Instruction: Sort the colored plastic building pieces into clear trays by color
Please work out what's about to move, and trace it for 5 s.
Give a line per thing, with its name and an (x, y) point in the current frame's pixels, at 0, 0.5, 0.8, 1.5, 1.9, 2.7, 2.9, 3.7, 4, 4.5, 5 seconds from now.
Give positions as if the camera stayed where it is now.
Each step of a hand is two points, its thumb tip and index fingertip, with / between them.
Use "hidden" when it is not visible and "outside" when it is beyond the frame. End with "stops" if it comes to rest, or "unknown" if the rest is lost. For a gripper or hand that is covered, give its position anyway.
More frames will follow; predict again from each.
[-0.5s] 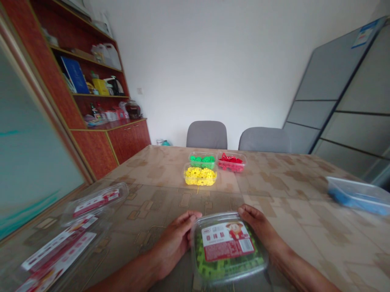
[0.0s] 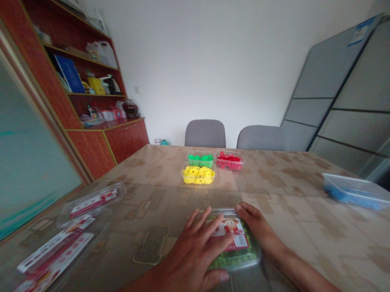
clear tray of lime green pieces: (235, 253) (238, 254) (239, 256) (233, 256) (233, 256) (218, 252) (216, 253) (218, 254) (213, 251) (230, 237) (285, 215)
clear lid with red and white label: (229, 232) (228, 232) (230, 235) (234, 238) (227, 238) (225, 241) (221, 240) (220, 246) (215, 236) (233, 223) (296, 206)
left hand: (227, 281)/(235, 237) (216, 273)/(238, 246) (216, 278)/(240, 249) (215, 280)/(229, 247) (200, 260)/(227, 257) (211, 262)/(217, 229) (213, 266)/(218, 225) (203, 242)/(213, 224) (209, 284)/(206, 210) (224, 257)/(221, 200) (295, 236)/(282, 198)
right hand: (234, 205)/(238, 216) (250, 235)/(241, 228) (249, 236)/(240, 227) (251, 241)/(240, 226) (249, 242)/(241, 226) (232, 246)/(227, 211) (226, 255)/(219, 216) (235, 267)/(222, 227) (234, 286)/(212, 215) (247, 243)/(227, 215) (305, 224)/(287, 208)

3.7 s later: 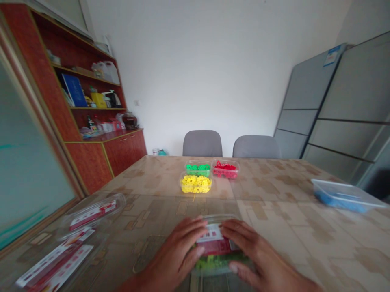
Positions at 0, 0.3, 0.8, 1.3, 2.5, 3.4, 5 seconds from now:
clear tray of lime green pieces: (214, 258) (210, 257) (226, 243) (279, 221) (387, 231) (387, 231) hidden
clear lid with red and white label: (213, 240) (210, 236) (227, 225) (284, 209) (345, 201) (345, 201) hidden
left hand: (201, 248)/(210, 231) (207, 291)/(204, 217) (222, 264)/(218, 208) (288, 241)/(275, 204) (244, 266)/(258, 238) (210, 236)/(220, 208) (134, 207)/(135, 191)
right hand: (231, 270)/(219, 233) outside/(210, 223) (244, 250)/(223, 222) (298, 229)/(280, 214) (316, 204)/(306, 190) (220, 174)/(216, 167) unknown

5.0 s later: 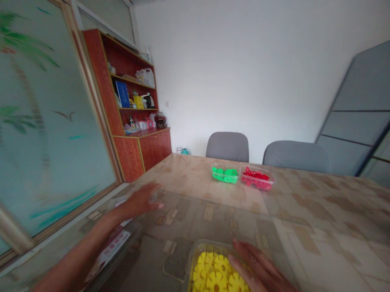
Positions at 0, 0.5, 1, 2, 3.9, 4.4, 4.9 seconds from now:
clear tray of yellow pieces: hidden hidden (224, 271) (247, 285) hidden (219, 278) (220, 277)
small clear lid with red and white label: (125, 207) (139, 198) (170, 182) (219, 245) (158, 193) stops
clear lid with maroon peanut label: (110, 242) (110, 242) (110, 242) (110, 242) (110, 242) (105, 232) (92, 219)
left hand: (166, 204)/(166, 188) (149, 201)/(150, 192) (165, 194)/(168, 192) (223, 291)/outside (137, 211)/(137, 197) (126, 202)/(125, 200) (103, 194)/(98, 194)

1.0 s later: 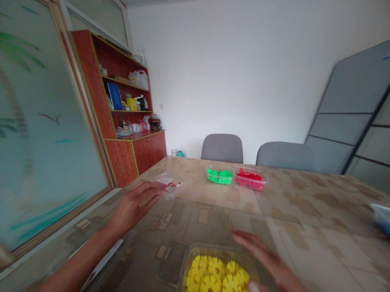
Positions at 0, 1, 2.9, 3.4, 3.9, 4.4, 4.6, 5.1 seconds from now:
clear tray of yellow pieces: (218, 273) (240, 286) hidden (213, 281) (214, 280) (215, 280) (218, 282) (224, 291)
small clear lid with red and white label: (165, 186) (213, 247) (152, 197) stops
clear lid with maroon peanut label: (101, 240) (101, 240) (101, 240) (95, 241) (81, 228) (115, 238) (156, 251) (210, 279)
left hand: (158, 198)/(162, 196) outside (129, 217)/(130, 202) (118, 209)/(117, 206) (93, 201)/(88, 201) (143, 196)/(142, 199) (176, 205)/(178, 208) (227, 232)/(236, 237)
right hand: (250, 286)/(235, 240) (255, 247)/(238, 238) unknown

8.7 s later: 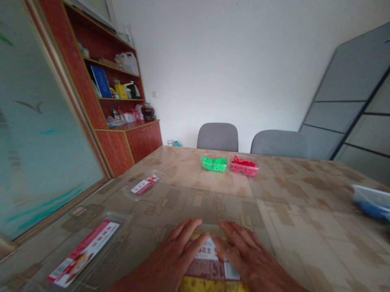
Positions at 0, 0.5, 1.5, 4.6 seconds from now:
clear tray of yellow pieces: (210, 274) (213, 276) (243, 236) (323, 192)
small clear lid with red and white label: (145, 184) (145, 184) (145, 184) (155, 186)
clear lid with maroon peanut label: (209, 260) (211, 260) (242, 221) (323, 184)
left hand: outside/(208, 238) outside/(206, 238) (234, 252)/(233, 206) (151, 199)/(153, 191)
right hand: (232, 266)/(214, 240) (226, 280)/(211, 243) (260, 247)/(238, 226) unknown

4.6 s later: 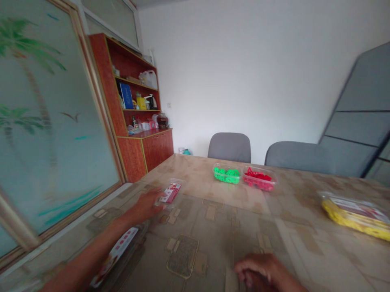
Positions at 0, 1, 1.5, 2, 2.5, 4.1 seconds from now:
clear tray of red pieces: (259, 179) (259, 179) (260, 182) (265, 263) (258, 276) (252, 277)
clear lid with long pink label: (117, 253) (117, 253) (117, 253) (117, 253) (117, 253) (172, 220)
left hand: (165, 207)/(166, 199) (248, 227)/(254, 217) (240, 221)/(247, 212) (259, 250)/(265, 251) (239, 265)/(245, 276) (152, 252)/(167, 239)

